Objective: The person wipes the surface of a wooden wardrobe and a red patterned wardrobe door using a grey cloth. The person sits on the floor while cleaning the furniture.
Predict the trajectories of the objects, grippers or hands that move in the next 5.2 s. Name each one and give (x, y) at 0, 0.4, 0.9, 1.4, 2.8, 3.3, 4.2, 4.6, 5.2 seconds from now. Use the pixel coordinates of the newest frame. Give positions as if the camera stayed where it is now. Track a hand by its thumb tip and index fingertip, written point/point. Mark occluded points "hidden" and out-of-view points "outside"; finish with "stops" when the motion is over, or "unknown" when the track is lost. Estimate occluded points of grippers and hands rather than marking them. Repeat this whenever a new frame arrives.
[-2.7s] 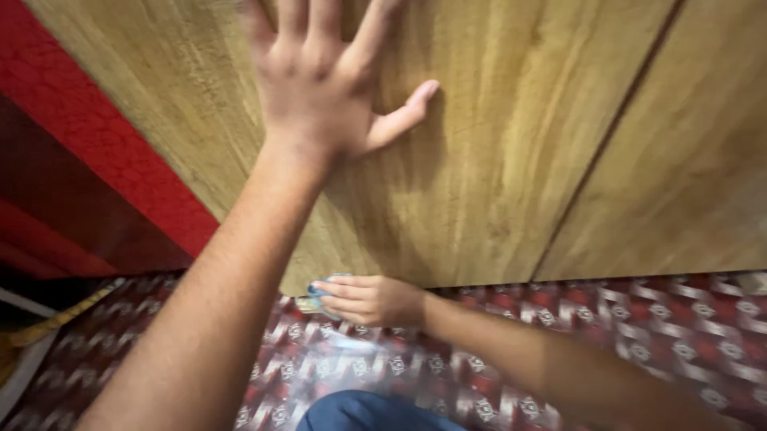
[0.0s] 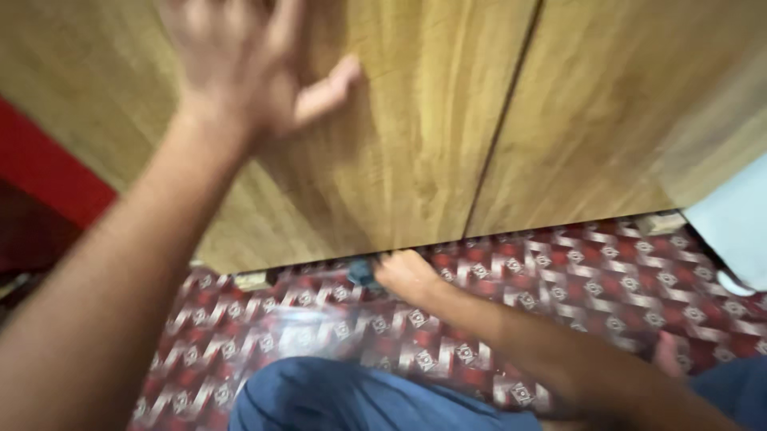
grey-blue cloth: (362, 274) (508, 239) (604, 217) (593, 216) outside hidden hidden hidden hidden
left hand: (366, 99)/(354, 2) (537, 185)/(616, 131) (597, 187)/(678, 139) (598, 188)/(676, 138) outside unknown
right hand: (391, 274)/(384, 262) (556, 252)/(526, 221) (645, 207)/(652, 210) (632, 207)/(635, 207) outside unknown

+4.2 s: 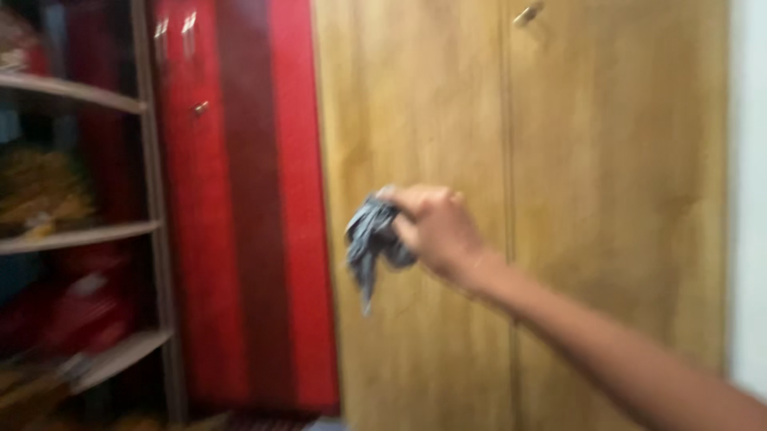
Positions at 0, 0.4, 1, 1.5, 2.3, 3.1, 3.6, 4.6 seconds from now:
grey-blue cloth: (375, 236) (282, 254) (248, 254) (248, 212) (252, 196) (269, 206) (283, 200) (267, 140)
left hand: (492, 370)/(482, 379) outside (125, 354)/(157, 337) (211, 272)/(180, 210) (217, 248)/(214, 195) (249, 282)/(246, 242) (290, 267)/(272, 236) (272, 157)/(245, 133)
right hand: (396, 215)/(380, 191) (300, 233)/(287, 211) (265, 231)/(250, 217) (266, 202)/(249, 182) (259, 180)/(253, 170) (271, 198)/(269, 193) (285, 198)/(282, 189) (277, 168)/(257, 139)

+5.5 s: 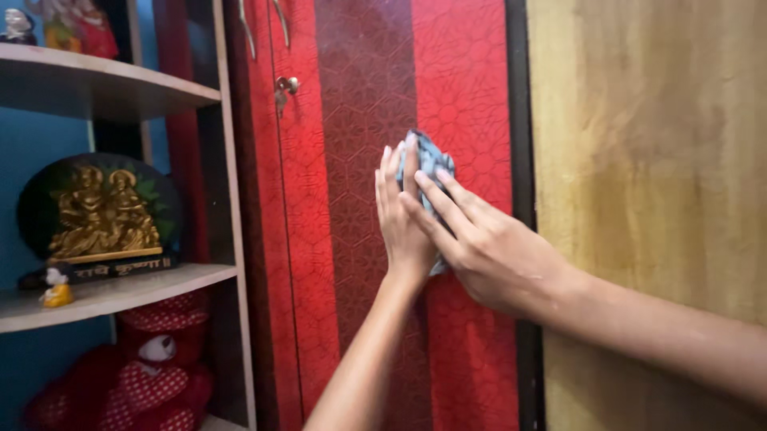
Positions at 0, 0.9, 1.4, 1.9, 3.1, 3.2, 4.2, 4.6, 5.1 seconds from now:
grey-blue cloth: (427, 168) (391, 172) (391, 258) (330, 217) (304, 217) (331, 162) (309, 200) (398, 155) (281, 293)
left hand: (438, 186)/(410, 145) (419, 181)/(385, 160) (405, 249)/(373, 225) (341, 216)/(305, 199) (305, 199)/(273, 197) (318, 146)/(296, 136) (319, 188)/(282, 196) (408, 152)/(384, 132) (282, 282)/(264, 275)
right hand: (450, 252)/(411, 187) (509, 318)/(467, 212) (456, 286)/(402, 170) (457, 303)/(395, 183) (454, 306)/(390, 198) (453, 307)/(391, 199) (455, 308)/(401, 187) (458, 305)/(413, 182) (452, 310)/(394, 185)

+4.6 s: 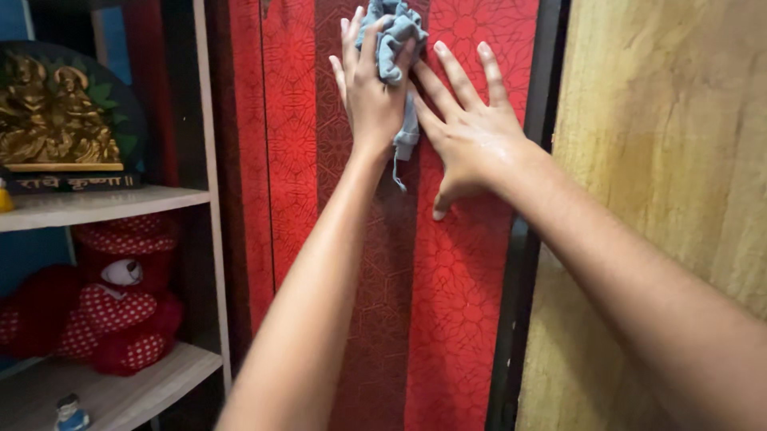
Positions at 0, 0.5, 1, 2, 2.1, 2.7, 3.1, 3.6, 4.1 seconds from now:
grey-blue cloth: (397, 50) (260, 202) (269, 143) (308, 172) (325, 131) (316, 103) (293, 147) (274, 202) (272, 287)
left hand: (409, 47)/(383, 20) (261, 191)/(241, 182) (285, 146)/(250, 134) (325, 169)/(302, 152) (351, 135)/(323, 113) (339, 123)/(311, 89) (316, 160)/(286, 132) (296, 213)/(255, 188) (292, 287)/(256, 266)
right hand: (445, 218)/(412, 80) (438, 223)/(391, 80) (436, 221)/(390, 74) (376, 169)/(387, 89) (372, 171)/(389, 87) (363, 190)/(394, 84) unknown

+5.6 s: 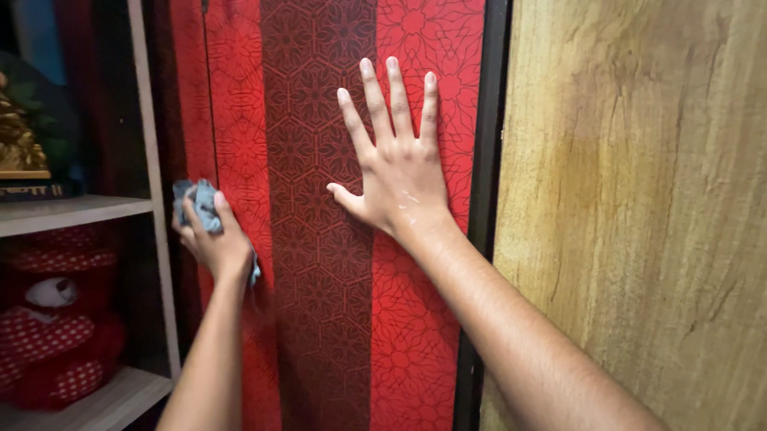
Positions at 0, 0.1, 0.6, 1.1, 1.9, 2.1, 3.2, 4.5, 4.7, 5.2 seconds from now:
grey-blue cloth: (200, 206) (195, 226) (204, 241) (258, 136) (296, 131) (291, 137) (236, 217) (310, 155) (319, 137) (313, 232)
left hand: (221, 197)/(186, 196) (216, 216)/(182, 216) (218, 224)/(188, 229) (277, 124)/(248, 118) (322, 140)/(304, 110) (316, 146)/(298, 115) (262, 221)/(238, 195) (332, 164)/(310, 129) (331, 145)/(317, 116) (307, 250)/(296, 186)
right hand: (331, 189)/(344, 89) (332, 188)/(344, 88) (337, 186)/(349, 86) (338, 187)/(352, 85) (340, 189)/(351, 87) (340, 188)/(353, 88) (334, 189)/(348, 91) (342, 191)/(337, 110) (334, 216)/(321, 118) (323, 238)/(297, 216)

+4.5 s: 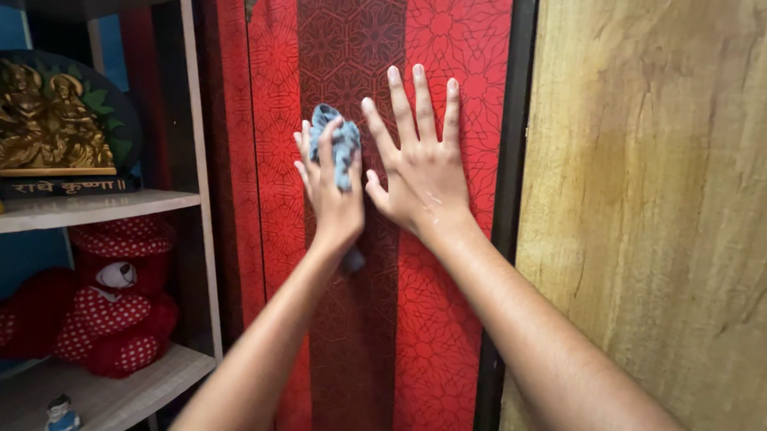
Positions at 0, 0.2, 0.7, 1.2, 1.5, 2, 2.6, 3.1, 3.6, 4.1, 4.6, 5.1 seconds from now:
grey-blue cloth: (337, 144) (345, 126) (341, 218) (350, 221) (354, 236) (359, 244) (314, 318) (205, 428) (103, 410) outside outside (282, 348)
left hand: (359, 152)/(337, 118) (358, 133)/(343, 106) (337, 235)/(324, 174) (323, 264)/(327, 203) (330, 273)/(331, 218) (337, 281)/(333, 221) (253, 400)/(234, 236) outside/(167, 331) outside/(71, 414) outside outside (269, 336)/(253, 309)
right hand: (368, 178)/(363, 98) (362, 203)/(348, 106) (350, 224)/(326, 202) (365, 240)/(336, 230) (362, 252)/(335, 241) (367, 257)/(347, 245) (307, 319)/(282, 297) (201, 408)/(162, 377) (91, 415)/(74, 395) outside outside (276, 306)/(281, 296)

